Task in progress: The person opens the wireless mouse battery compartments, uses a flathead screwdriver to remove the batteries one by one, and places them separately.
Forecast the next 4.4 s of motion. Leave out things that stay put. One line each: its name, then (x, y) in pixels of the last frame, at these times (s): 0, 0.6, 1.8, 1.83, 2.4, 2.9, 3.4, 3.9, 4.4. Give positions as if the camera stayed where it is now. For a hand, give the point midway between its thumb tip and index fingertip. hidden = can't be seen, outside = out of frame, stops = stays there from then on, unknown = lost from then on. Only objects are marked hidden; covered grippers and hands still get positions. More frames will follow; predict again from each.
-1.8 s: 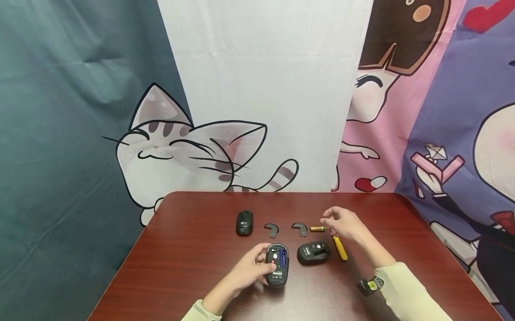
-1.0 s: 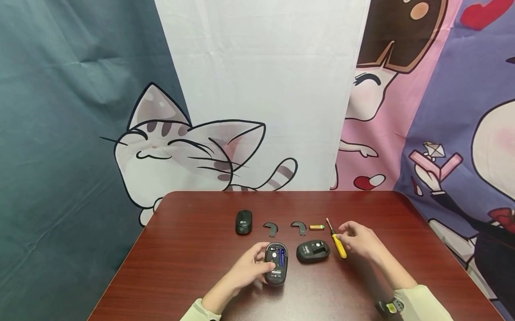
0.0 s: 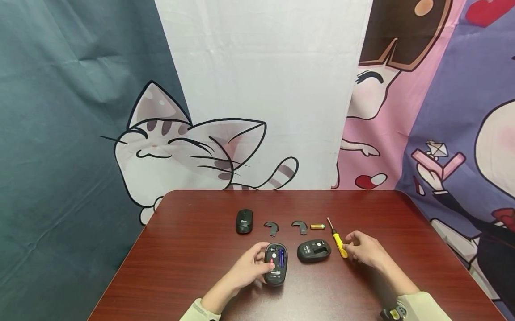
yellow-handled flathead screwdriver: (338, 240) (338, 239) (341, 236) (341, 236) (346, 222) (344, 219) stops
right hand: (346, 246) (344, 248) (346, 246) (347, 245) (354, 231) (353, 224) (354, 221) (356, 219) (354, 214)

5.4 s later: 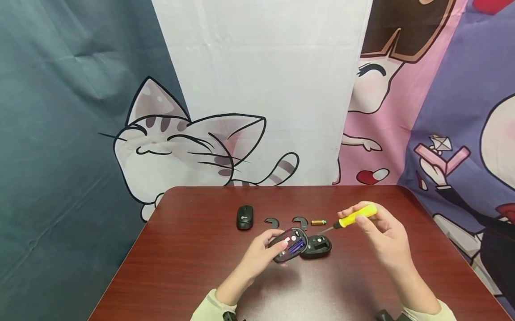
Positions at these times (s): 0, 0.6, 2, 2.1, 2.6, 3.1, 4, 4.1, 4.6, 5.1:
black wireless mouse: (290, 245) (290, 240) (291, 238) (291, 238) (293, 236) (293, 237) (294, 235) (294, 235) (293, 235) (291, 238)
yellow-handled flathead screwdriver: (347, 222) (336, 231) (329, 239) (331, 238) (336, 237) (341, 232) (331, 242) (329, 245) (335, 236) (338, 233)
blue battery: (297, 247) (298, 243) (300, 242) (299, 241) (301, 240) (302, 241) (303, 238) (303, 238) (302, 238) (299, 241)
right hand: (355, 215) (339, 228) (329, 240) (329, 238) (339, 235) (348, 228) (333, 243) (327, 246) (336, 234) (346, 230)

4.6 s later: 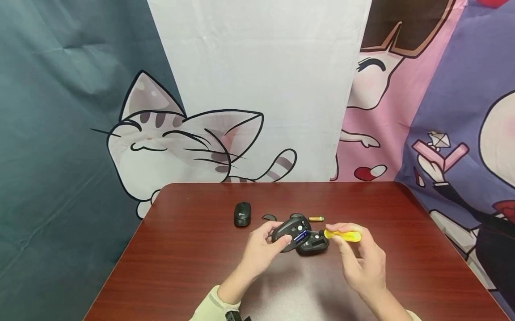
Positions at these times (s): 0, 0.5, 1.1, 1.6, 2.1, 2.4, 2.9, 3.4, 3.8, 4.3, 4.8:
right hand: (335, 233) (345, 228) (346, 227) (348, 226) (335, 236) (330, 239) (346, 231) (349, 228) (352, 227) (346, 233) (346, 233)

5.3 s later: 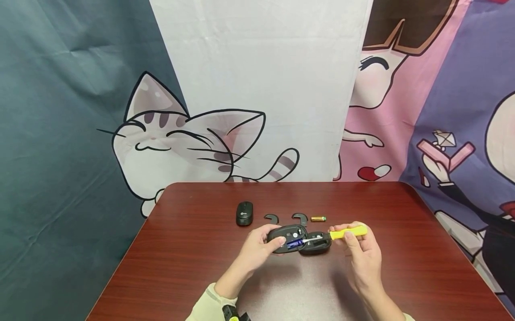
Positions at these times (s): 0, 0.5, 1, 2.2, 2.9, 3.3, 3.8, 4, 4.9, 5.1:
black wireless mouse: (287, 239) (289, 240) (290, 239) (289, 246) (287, 248) (286, 251) stops
yellow-handled flathead screwdriver: (336, 235) (338, 235) (344, 230) (346, 215) (354, 215) (356, 218) (356, 219) (353, 219) (349, 222) (349, 222)
blue battery: (295, 243) (296, 244) (299, 244) (295, 251) (293, 253) (293, 255) (294, 258) stops
left hand: (285, 236) (286, 236) (288, 238) (285, 244) (284, 246) (283, 248) (285, 250) stops
right hand: (348, 231) (351, 229) (359, 224) (352, 219) (358, 220) (359, 219) (357, 222) (355, 223) (351, 229) (351, 226)

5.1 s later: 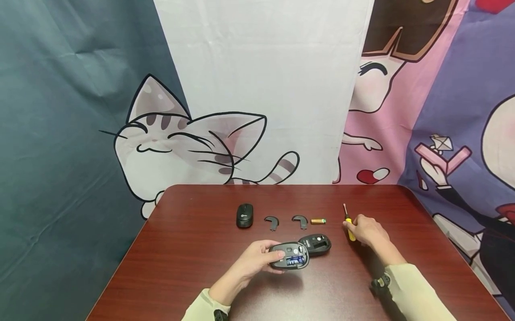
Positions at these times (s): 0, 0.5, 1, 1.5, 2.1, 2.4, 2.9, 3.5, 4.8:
black wireless mouse: (289, 255) (286, 251) (285, 248) (286, 248) (285, 248) (285, 248) (284, 249) (283, 250) (274, 247)
blue battery: (295, 260) (293, 256) (291, 252) (292, 252) (292, 253) (291, 253) (291, 254) (291, 254) (290, 233)
left hand: (286, 253) (282, 249) (280, 246) (281, 246) (280, 246) (280, 246) (280, 246) (279, 247) (269, 243)
right hand: (351, 228) (342, 219) (319, 232) (310, 243) (304, 250) (302, 253) (299, 256) (297, 258) (298, 238)

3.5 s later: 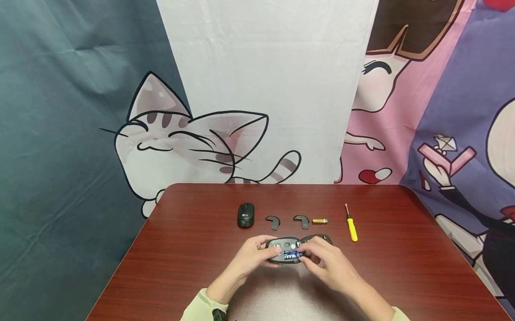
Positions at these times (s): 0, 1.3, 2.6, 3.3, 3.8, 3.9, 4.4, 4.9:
blue battery: (293, 255) (292, 234) (289, 222) (288, 226) stops
left hand: (281, 248) (271, 243) (274, 246) (274, 246) (273, 244) (273, 245) (273, 244) (269, 242)
right hand: (299, 259) (300, 238) (295, 226) stops

